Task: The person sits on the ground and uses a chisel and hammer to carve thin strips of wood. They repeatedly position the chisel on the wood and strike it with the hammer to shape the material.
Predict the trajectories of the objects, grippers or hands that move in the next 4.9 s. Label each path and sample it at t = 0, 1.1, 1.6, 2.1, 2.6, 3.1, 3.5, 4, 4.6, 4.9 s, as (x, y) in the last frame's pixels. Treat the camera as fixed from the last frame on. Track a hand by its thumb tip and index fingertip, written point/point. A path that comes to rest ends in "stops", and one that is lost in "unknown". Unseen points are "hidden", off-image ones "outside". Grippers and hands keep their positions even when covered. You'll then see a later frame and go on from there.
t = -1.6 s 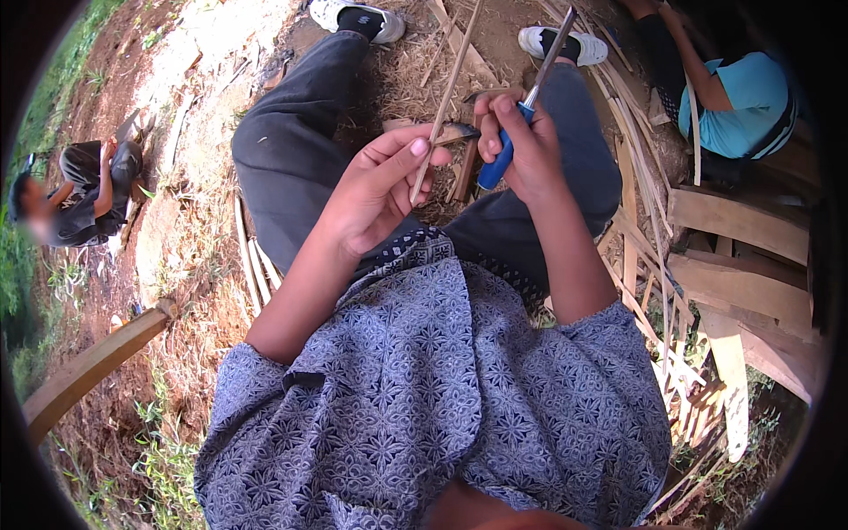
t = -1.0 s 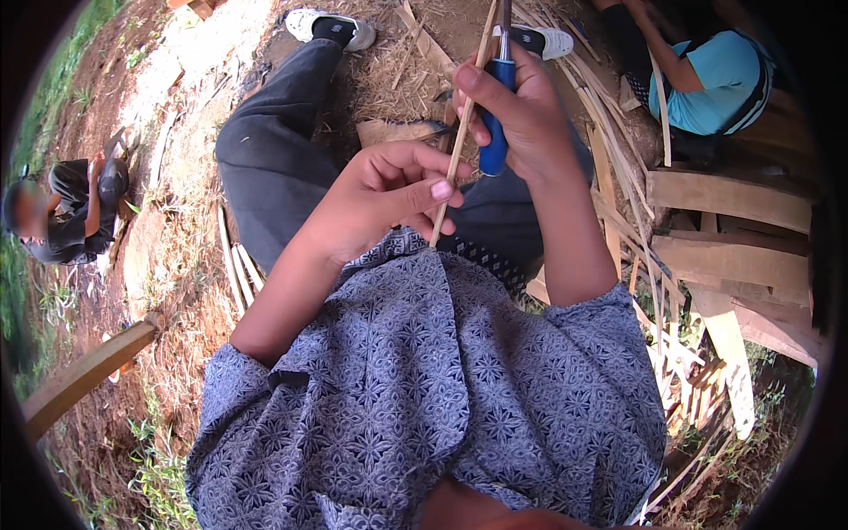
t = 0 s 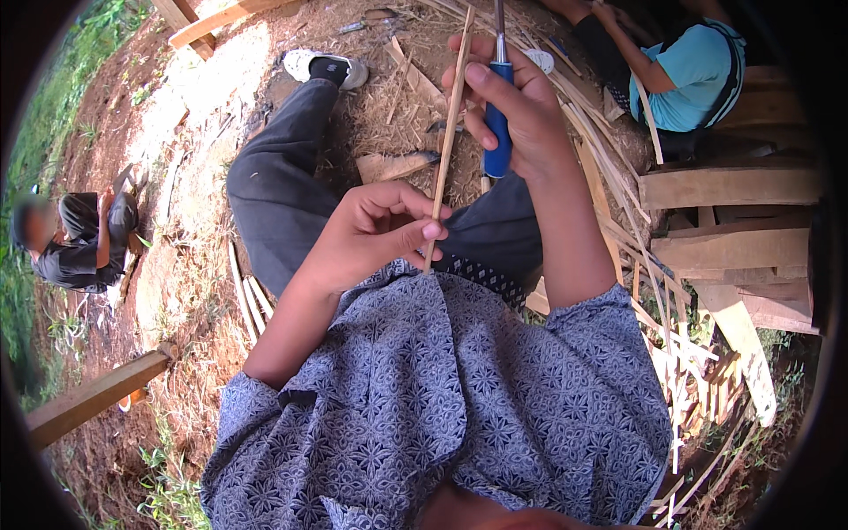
blue-handled chisel: (501, 77) (503, 79) (508, 80) (510, 116) (495, 153) (498, 156) (499, 157) (498, 156) (491, 155) (489, 160)
thin wooden stick: (449, 135) (453, 135) (456, 134) (220, 239) (249, 352) (252, 359) (254, 357) (245, 340) hidden hidden
flat wooden strip: (254, 307) (254, 307) (254, 307) (254, 307) (254, 307) (254, 307) (254, 307) (254, 307) (244, 313) (196, 243)
left hand: (433, 226)/(443, 215) (443, 227)/(448, 217) (445, 226)/(454, 217) (236, 275)/(238, 267) (269, 382)/(265, 377) (265, 387)/(261, 382) (267, 389)/(263, 383) (275, 357)/(269, 359) (245, 345)/(239, 339) (125, 266)/(121, 253)
right hand: (470, 65)/(448, 40) (470, 70)/(458, 49) (473, 71)/(462, 51) (493, 100)/(490, 102) (476, 137)/(477, 144) (480, 136)/(480, 146) (480, 137)/(481, 147) (480, 139)/(480, 148) (479, 146)/(478, 152) (476, 149)/(478, 157)

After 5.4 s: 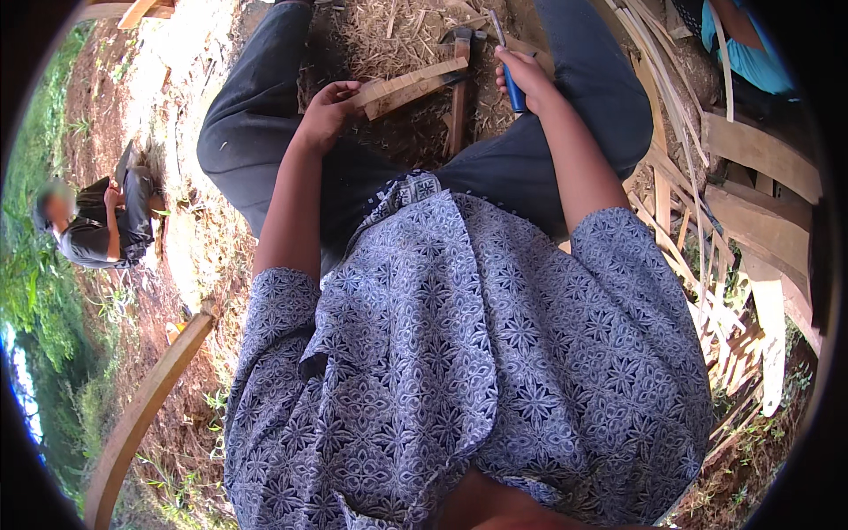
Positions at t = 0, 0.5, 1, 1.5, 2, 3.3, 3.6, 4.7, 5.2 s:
blue-handled chisel: (507, 66) (487, 81) (523, 67) (519, 67) (521, 61) (355, 72) (359, 71) stops
flat wooden strip: (404, 81) (421, 85) (426, 85) (428, 84) (431, 83) (419, 94) stops
claw hammer with wooden handle: (458, 95) (458, 95) (497, 68) (494, 67) (498, 67) (498, 112) stops
left hand: (359, 96)/(358, 82) (398, 117)/(391, 88) (407, 103)/(400, 81) (417, 92)/(402, 67) (424, 102)/(417, 86) (364, 57)/(360, 56) (368, 58)/(363, 60) (373, 56)/(368, 57) (374, 54)/(368, 55)
right hand: (493, 48)/(495, 61) (461, 96)/(484, 81) (492, 72)/(516, 70) (490, 66)/(508, 66) (491, 70)/(511, 71) (497, 66)/(499, 66) (436, 92)/(426, 73) (446, 87)/(443, 75) (447, 88)/(448, 70)

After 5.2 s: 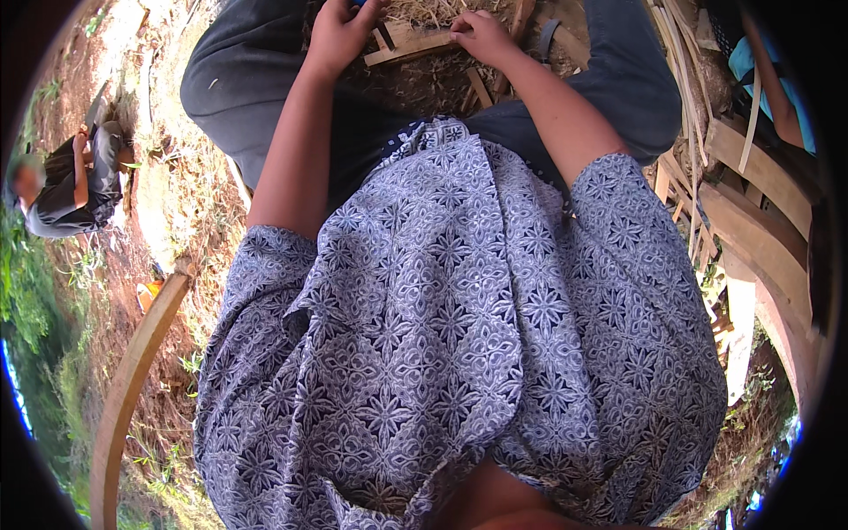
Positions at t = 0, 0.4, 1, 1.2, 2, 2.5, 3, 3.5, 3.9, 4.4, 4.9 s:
flat wooden strip: (425, 44) (421, 45) (436, 37) (435, 36) (437, 36) (437, 36) (437, 35) (438, 35) (437, 34) (447, 37) (447, 37)
claw hammer with wooden handle: (519, 24) (519, 24) (519, 24) (519, 24) (519, 24) (519, 24) (519, 24) (519, 24) (519, 24) (506, 52) (532, 22)
left hand: outside outside/(370, 0) (377, 6)/outside (376, 11)/outside (375, 13)/(372, 3) (375, 13)/(373, 3) (373, 13)/(371, 3) (376, 13)/(376, 3) (390, 21)/(383, 12) (373, 25)/(368, 19) (384, 22)/(379, 15)
right hand: (449, 40)/(452, 23) (456, 39)/(451, 26) (470, 33)/(470, 19) (470, 30)/(471, 19) (469, 32)/(471, 21) (469, 31)/(471, 20) (470, 31)/(472, 21) (470, 32)/(471, 22) (473, 26)/(475, 18) (499, 31)/(517, 29) (538, 6)/(537, 14)

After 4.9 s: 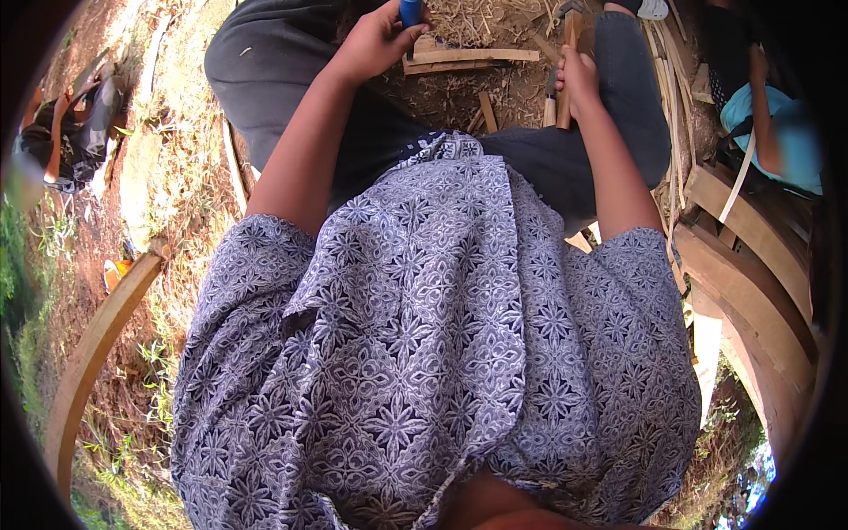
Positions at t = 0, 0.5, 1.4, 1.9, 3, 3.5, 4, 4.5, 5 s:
blue-handled chisel: (411, 21) (426, 20) (431, 23) (433, 19) (417, 21) (386, 16) (400, 18) (422, 20) (423, 21)
claw hammer with wooden handle: (568, 60) (503, 36) (511, 14) outside (495, 95) stops
left hand: (423, 29)/(420, 22) (439, 32)/(440, 21) (445, 34)/(444, 23) (441, 33)/(443, 22) (427, 29)/(428, 22) (405, 16)/(399, 5) (421, 26)/(420, 15) (432, 31)/(433, 19) (432, 32)/(433, 22)
right hand: (562, 44)/(558, 52) (517, 50)/(505, 45) (531, 35)/(524, 28) (543, 14)/(530, 15) (487, 94)/(494, 104) (480, 98)/(490, 111) (489, 91)/(489, 99) stops

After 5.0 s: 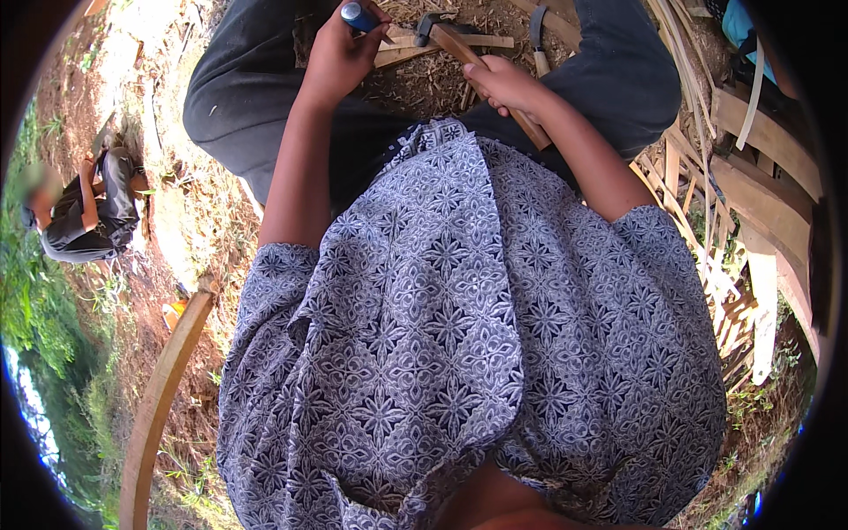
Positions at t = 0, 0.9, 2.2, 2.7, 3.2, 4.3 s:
blue-handled chisel: (366, 23) (365, 23) (371, 17) (371, 18) (377, 20) (385, 25)
claw hammer with wooden handle: (480, 72) (479, 73) (481, 67) (480, 68) (481, 69) (468, 3)
left hand: (379, 29)/(376, 20) (381, 26)/(377, 22) (391, 25)/(385, 16) (391, 25)/(386, 14) (397, 27)/(393, 17) (404, 31)/(402, 21)
right hand: (464, 67)/(474, 80) (463, 66)/(471, 78) (466, 62)/(469, 75) (466, 63)/(470, 76) (466, 62)/(468, 75) (470, 28)/(472, 26)

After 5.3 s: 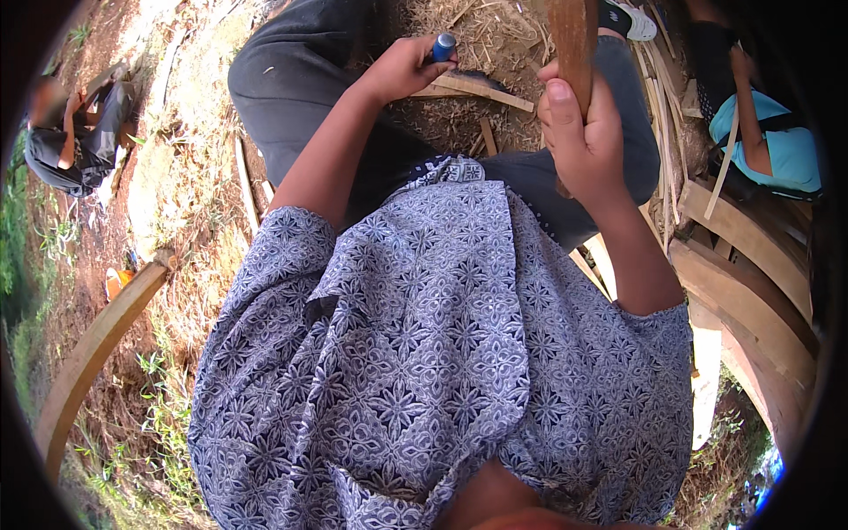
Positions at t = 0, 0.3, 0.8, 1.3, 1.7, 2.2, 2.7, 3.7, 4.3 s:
blue-handled chisel: (439, 53) (439, 50) (439, 49) (441, 49) (434, 60) (420, 75) (422, 119) (443, 48) (447, 51)
claw hammer with wooden handle: (572, 64) (576, 60) (566, 60) (555, 71) (504, 125) stops
left hand: (449, 66)/(451, 56) (448, 65)/(449, 56) (448, 60)/(449, 52) (450, 64)/(449, 55) (446, 74)/(449, 65) (436, 87)/(441, 77) (418, 139)/(434, 130) (449, 63)/(455, 49) (454, 59)/(458, 50)
right hand: (529, 86)/(528, 83) (537, 80)/(538, 80) (532, 78)/(536, 82) (519, 98)/(528, 103) (498, 125)/(507, 135) (490, 120)/(499, 129) stops

